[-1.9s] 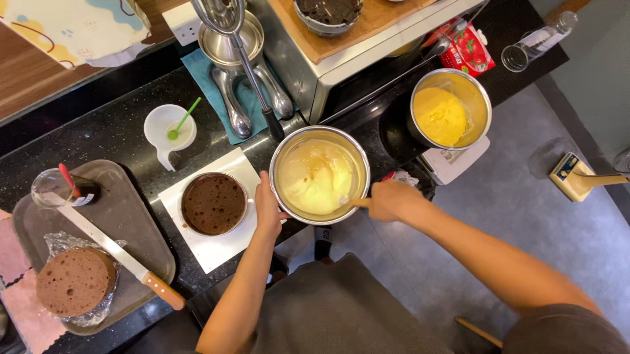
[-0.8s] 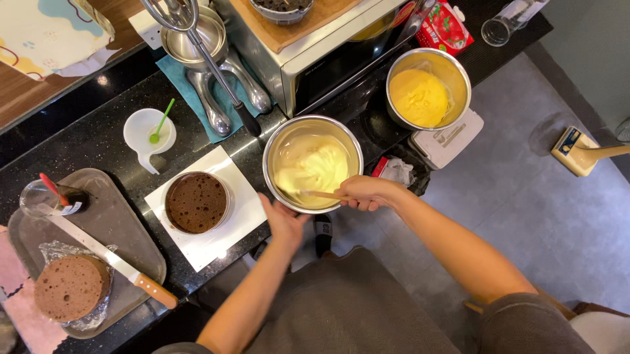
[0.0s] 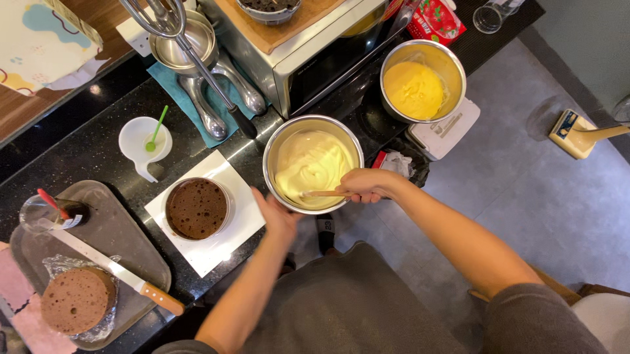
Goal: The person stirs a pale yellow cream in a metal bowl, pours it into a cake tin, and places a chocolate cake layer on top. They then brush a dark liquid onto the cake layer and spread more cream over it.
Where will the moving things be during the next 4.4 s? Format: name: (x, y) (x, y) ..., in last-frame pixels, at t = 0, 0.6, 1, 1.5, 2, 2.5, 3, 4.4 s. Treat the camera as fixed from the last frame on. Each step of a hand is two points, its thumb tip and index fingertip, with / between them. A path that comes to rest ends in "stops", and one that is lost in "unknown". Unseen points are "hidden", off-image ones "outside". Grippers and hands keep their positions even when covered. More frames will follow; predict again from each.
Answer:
wooden-handled spatula: (317, 194) (346, 163) (314, 180) (344, 182) (325, 163) (317, 187) (343, 161) (326, 158)
left hand: (251, 189)/(285, 185) (239, 152)/(265, 165) (271, 207)/(305, 210) (239, 149)/(266, 163) (278, 203)/(318, 208) (240, 171)/(277, 175) (248, 162)/(270, 175) (263, 199)/(296, 202)
right hand: (337, 192)/(346, 196) (354, 176)/(356, 174) (336, 185)/(343, 192) (356, 189)/(359, 185) (338, 176)/(350, 180) (332, 185)/(343, 190) (353, 175)/(359, 177) (338, 164)/(346, 164)

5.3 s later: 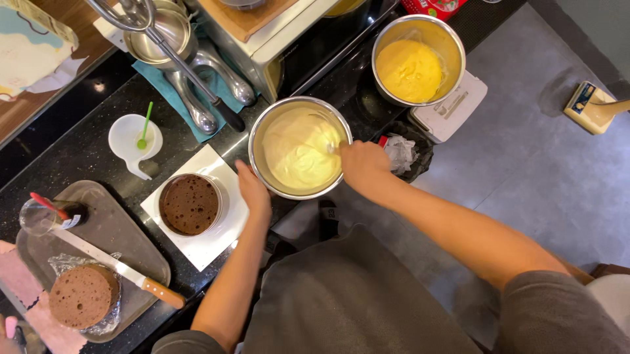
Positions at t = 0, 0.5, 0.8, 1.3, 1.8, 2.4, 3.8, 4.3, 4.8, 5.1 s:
wooden-handled spatula: (336, 148) (305, 161) (337, 149) (306, 159) (324, 177) (335, 153) (328, 143) (306, 175) (335, 162) (310, 173)
left hand: (239, 161)/(263, 173) (278, 197)/(323, 191) (239, 168)/(262, 173) (279, 199)/(317, 193) (228, 162)/(260, 166) (237, 161)/(261, 165) (259, 188)/(281, 189) (264, 195)/(293, 184) (227, 155)/(255, 160) (259, 193)/(286, 180)
right hand: (348, 162)/(348, 154) (324, 164)/(333, 173) (350, 157)/(351, 154) (322, 162)/(332, 169) (334, 182)/(341, 172) (347, 161)/(351, 160) (322, 143)/(343, 143) (322, 172)/(334, 178) (346, 166)/(350, 167) (329, 171)/(339, 177)

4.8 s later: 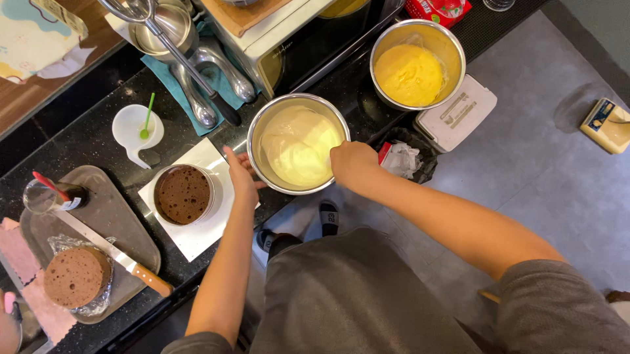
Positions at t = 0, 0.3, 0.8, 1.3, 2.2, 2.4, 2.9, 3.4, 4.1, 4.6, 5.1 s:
metal bowl of pale yellow cream: (298, 144) (305, 148) (303, 140) (303, 144) (304, 142) (306, 143) stops
wooden-handled spatula: (330, 160) (303, 169) (329, 167) (323, 151) (335, 147) (329, 178) (334, 151) (304, 173) (306, 182) (341, 156) (310, 156)
left hand: (224, 148)/(253, 154) (252, 186)/(281, 176) (230, 139)/(258, 151) (255, 183)/(285, 191) (236, 152)/(262, 161) (234, 136)/(260, 152) (249, 179)/(280, 188) (260, 186)/(287, 182) (237, 162)/(272, 165) (239, 142)/(261, 152) (271, 194)/(308, 199)
right hand: (340, 165)/(345, 166) (321, 168)/(331, 175) (335, 173)/(344, 168) (328, 156)/(345, 159) (344, 163)/(350, 151) (336, 185)/(345, 177) (343, 158)/(351, 154) (316, 176)/(326, 187) (318, 183)/(332, 189) (350, 167)/(356, 165) (321, 162)/(334, 175)

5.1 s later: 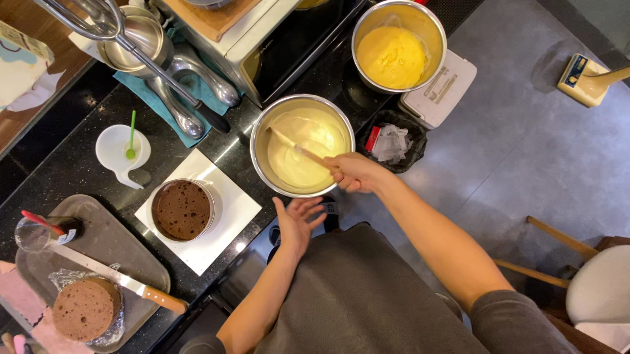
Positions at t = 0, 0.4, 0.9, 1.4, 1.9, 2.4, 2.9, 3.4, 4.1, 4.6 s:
metal bowl of pale yellow cream: (302, 146) (303, 144) (301, 156) (222, 196) (168, 239) (145, 228) (113, 232) (94, 227) (80, 233) (75, 229)
wooden-handled spatula: (307, 153) (331, 176) (321, 168) (210, 194) (203, 214) (177, 241) (75, 203) (94, 221) (172, 188) (178, 207)
left hand: (273, 197)/(310, 197) (243, 147)/(259, 156) (255, 179)/(277, 192) (153, 220)/(184, 242) (94, 263)/(127, 283) (69, 262)/(103, 279) (32, 256)/(71, 278) (17, 253)/(57, 273) (13, 251)/(42, 276) (2, 247)/(37, 272)
right hand: (320, 158)/(334, 170) (341, 181)/(348, 172) (335, 172)/(342, 188) (248, 171)/(252, 171) (220, 196)/(228, 192) (206, 225)/(219, 232) (110, 185)/(107, 189) (113, 191)/(118, 197) (205, 190)/(212, 185) (213, 207)/(220, 204)

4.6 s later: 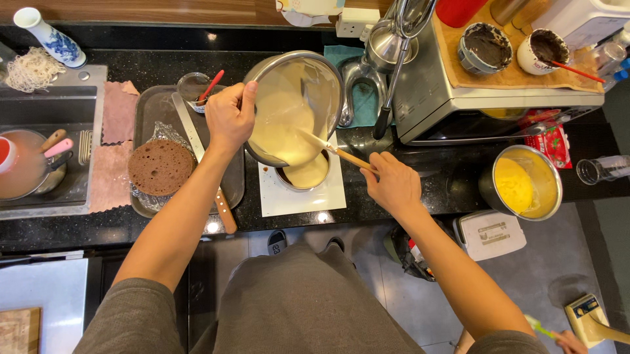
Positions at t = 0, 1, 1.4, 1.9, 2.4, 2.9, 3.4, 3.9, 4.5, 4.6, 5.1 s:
metal bowl of pale yellow cream: (292, 109) (258, 96) (259, 105) (270, 101) (252, 94) (250, 112) (258, 143) (378, 194) (426, 197) stops
wooden-handled spatula: (343, 153) (335, 177) (351, 159) (342, 162) (355, 157) (318, 140) (394, 139) (477, 183) (437, 218) (427, 215) (422, 224)
left hand: (254, 81)/(240, 113) (197, 83)/(213, 112) (204, 66)/(196, 95) (223, 75)/(217, 106) (202, 98)/(220, 124) (185, 126)/(218, 140) (192, 166)/(220, 170) (322, 196)/(338, 207) (381, 191)/(384, 213) (383, 190)/(386, 201) (272, 208)/(260, 203)
right hand: (364, 173)/(376, 174) (366, 193)/(378, 198) (368, 172)/(382, 174) (365, 170)/(378, 167) (379, 172)/(392, 166) (360, 146)/(368, 153) (431, 164)/(441, 155) (510, 204)/(523, 210) (462, 240)/(463, 235) (443, 239)/(445, 230) (361, 215)/(364, 205)

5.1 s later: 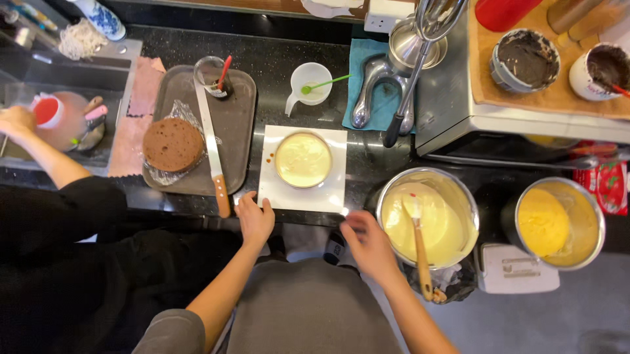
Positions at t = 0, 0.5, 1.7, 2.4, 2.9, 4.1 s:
left hand: (264, 201)/(254, 193) (266, 203)/(258, 195) (255, 157)/(263, 159) (258, 156)/(270, 160) (263, 159)/(273, 162) (262, 161)/(274, 163)
right hand: (343, 226)/(350, 216) (341, 184)/(344, 181) (337, 156)/(332, 158) (343, 157)/(341, 157) (333, 156)/(328, 156) (324, 162)/(321, 156)

